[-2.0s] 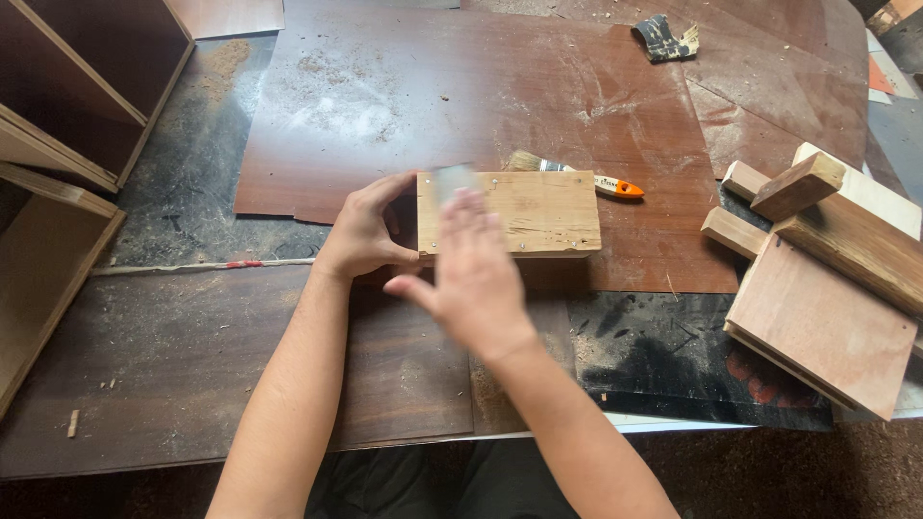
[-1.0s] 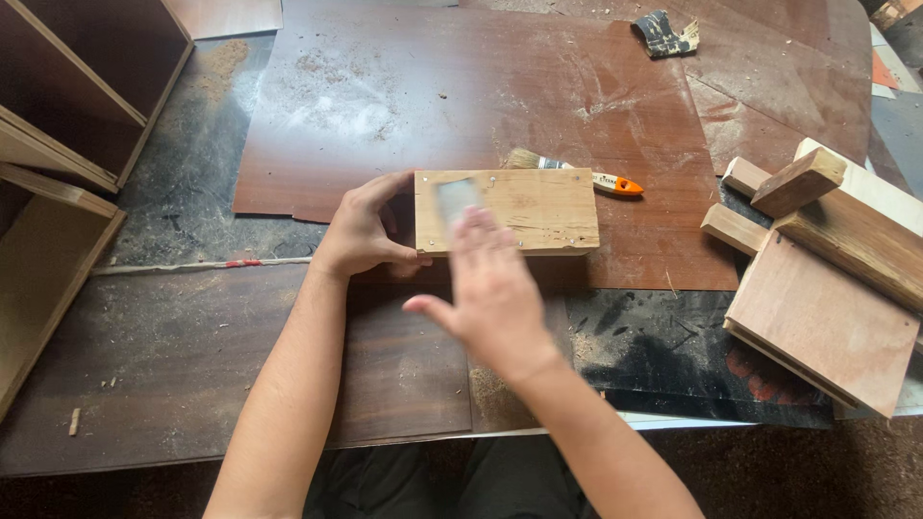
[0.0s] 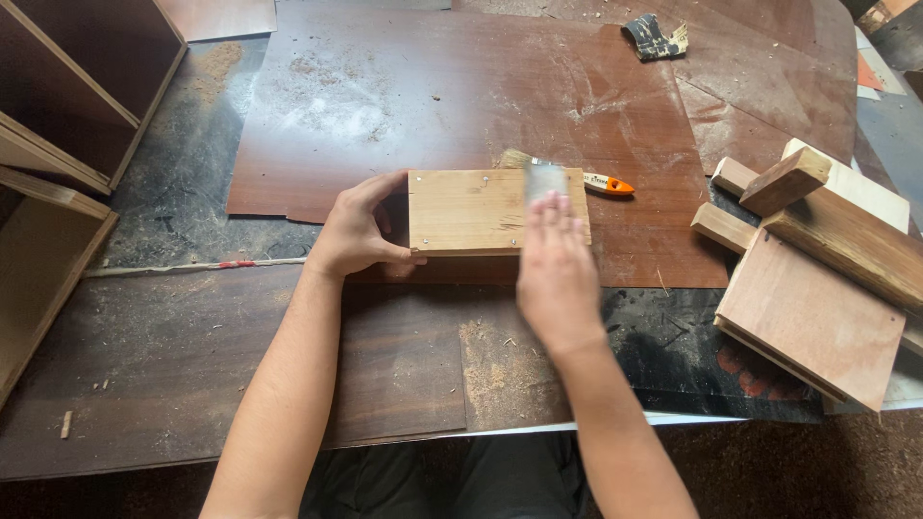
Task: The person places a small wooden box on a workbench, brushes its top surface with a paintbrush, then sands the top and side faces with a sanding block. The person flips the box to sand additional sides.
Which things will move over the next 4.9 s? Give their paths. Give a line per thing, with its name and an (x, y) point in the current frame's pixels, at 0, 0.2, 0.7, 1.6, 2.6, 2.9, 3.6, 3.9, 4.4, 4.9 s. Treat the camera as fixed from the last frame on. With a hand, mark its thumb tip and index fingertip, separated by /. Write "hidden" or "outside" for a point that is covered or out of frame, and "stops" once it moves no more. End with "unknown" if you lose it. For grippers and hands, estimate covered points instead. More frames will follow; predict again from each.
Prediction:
small gray sandpaper piece: (547, 199) (407, 224) (485, 214) (508, 198) (527, 191) (455, 207) (446, 216) (589, 195) (482, 204) (430, 210)
left hand: (421, 261)/(409, 170) (423, 236)/(410, 169) (421, 260)/(412, 170) stops
right hand: (531, 258)/(537, 192) (420, 283)/(420, 229) (454, 281)/(503, 212) (515, 235)/(515, 195) (510, 226)/(523, 187) (466, 250)/(463, 205) (462, 257)/(466, 220) (568, 223)/(583, 196) (487, 250)/(481, 201) (459, 260)/(441, 216)

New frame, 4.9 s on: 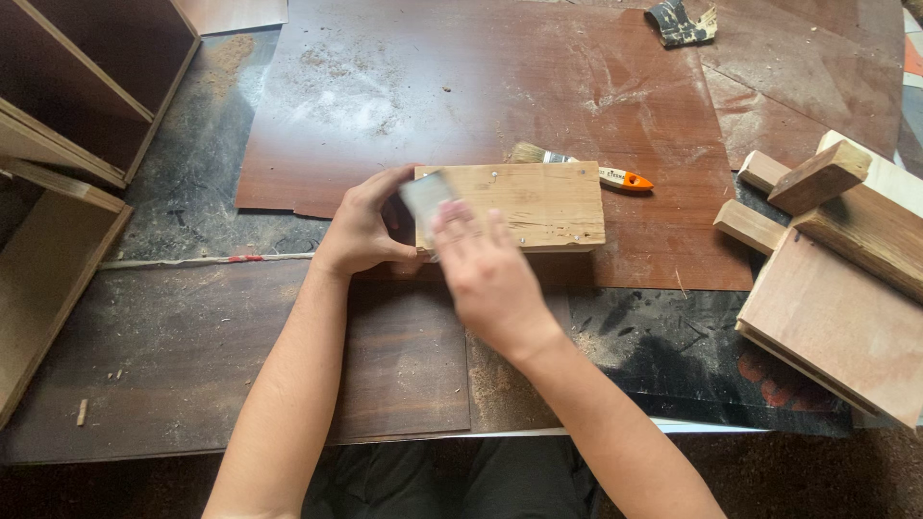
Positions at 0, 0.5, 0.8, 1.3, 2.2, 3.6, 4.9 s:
small gray sandpaper piece: (434, 206) (576, 200) (409, 217) (501, 185) (455, 202) (537, 184) (569, 179)
right hand: (463, 258)/(446, 212) (558, 240)/(570, 202) (429, 269)/(420, 222) (496, 226)/(487, 185) (503, 242)/(455, 219) (466, 226)/(509, 169) (495, 212)/(533, 159)

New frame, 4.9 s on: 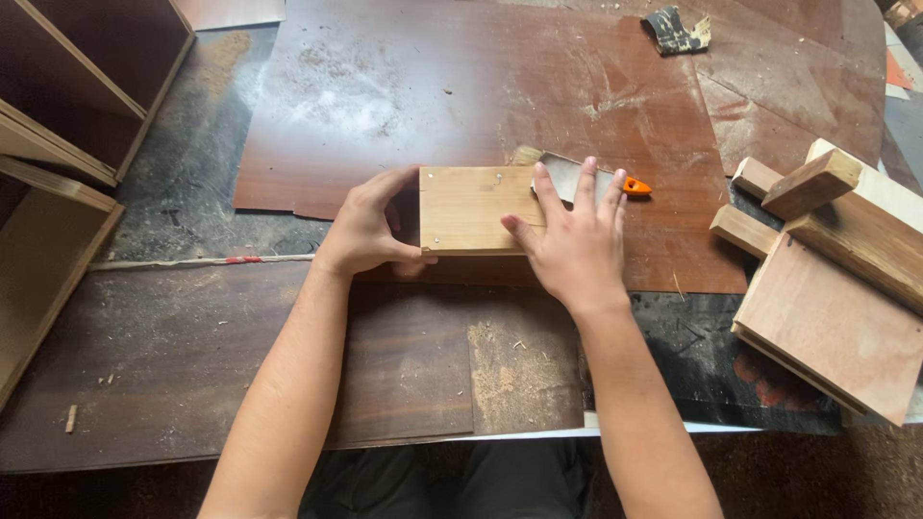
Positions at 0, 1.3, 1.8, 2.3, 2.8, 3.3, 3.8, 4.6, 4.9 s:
small gray sandpaper piece: (575, 182) (584, 185) (430, 229) (503, 209) (538, 222) (433, 238) (484, 229) (422, 203) (587, 179)
left hand: (430, 256)/(421, 167) (431, 255)/(420, 164) (427, 247)/(422, 166) (433, 254)/(420, 164) (432, 255)/(421, 165) (432, 234)/(422, 167) (424, 255)/(420, 167) stops
right hand: (502, 213)/(539, 161) (501, 218)/(549, 162) (390, 307)/(426, 218) (416, 263)/(483, 201) (538, 231)/(538, 225) (421, 266)/(422, 255) (476, 255)/(472, 212) (441, 232)/(420, 193) (573, 190)/(563, 160)

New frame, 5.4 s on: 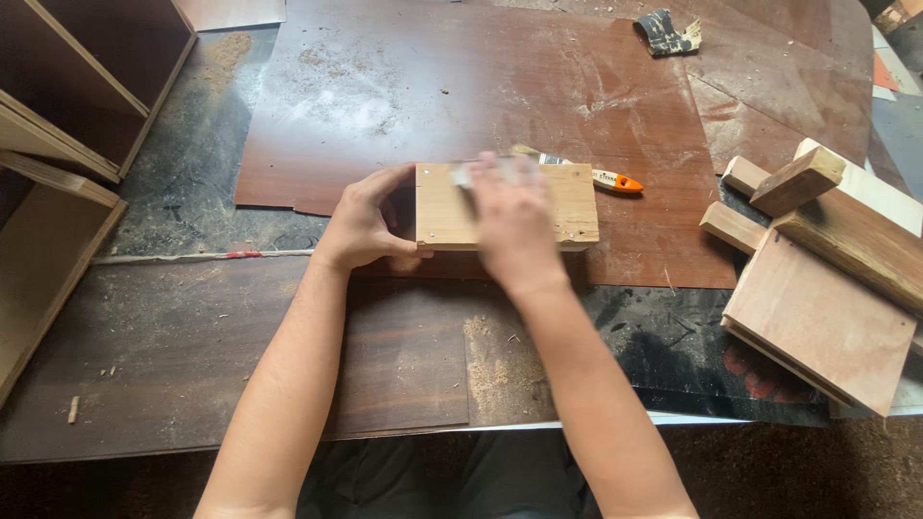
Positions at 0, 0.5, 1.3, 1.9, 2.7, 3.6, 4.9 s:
small gray sandpaper piece: (493, 174) (415, 218) (542, 199) (535, 197) (586, 195) (437, 205) (435, 206)
right hand: (489, 193)/(475, 162) (428, 251)/(395, 220) (530, 215)/(525, 185) (533, 221)/(514, 190) (575, 208)/(561, 177) (437, 238)/(417, 205) (445, 236)/(427, 198)

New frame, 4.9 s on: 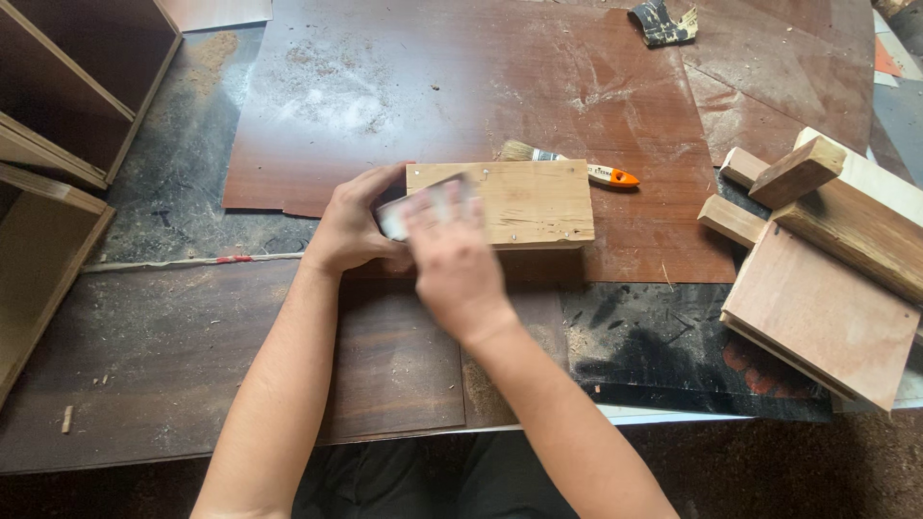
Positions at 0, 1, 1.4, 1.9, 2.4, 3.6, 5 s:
small gray sandpaper piece: (424, 206) (547, 206) (443, 232) (502, 206) (577, 175) (580, 184) (492, 210)
right hand: (436, 236)/(416, 198) (545, 234)/(527, 197) (456, 268)/(427, 234) (498, 230)/(484, 198) (557, 182)/(552, 155) (564, 199)/(556, 169) (492, 240)/(468, 203)

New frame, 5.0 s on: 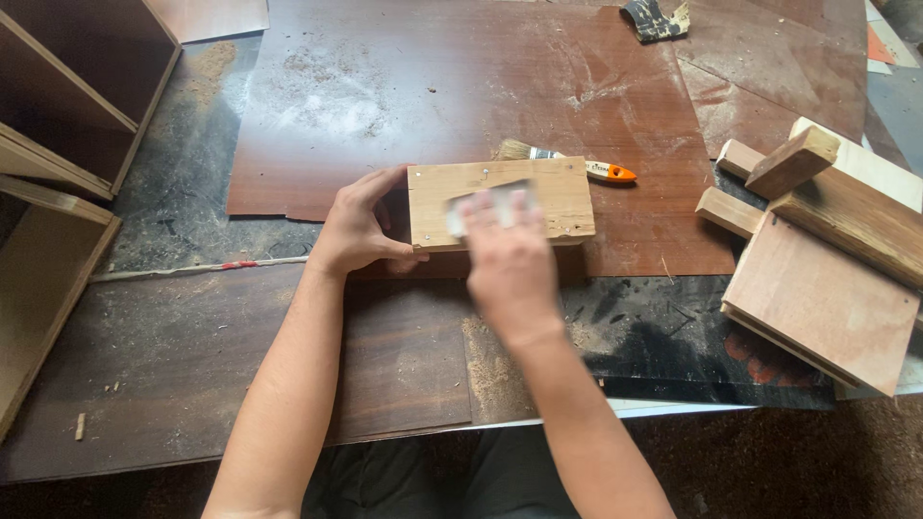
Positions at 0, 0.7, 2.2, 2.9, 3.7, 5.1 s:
small gray sandpaper piece: (490, 209) (434, 213) (485, 194) (475, 191) (552, 160) (591, 166)
right hand: (491, 239)/(467, 203) (446, 242)/(427, 208) (497, 222)/(469, 198) (476, 217)/(458, 194) (544, 186)/(525, 157) (610, 187)/(595, 172)

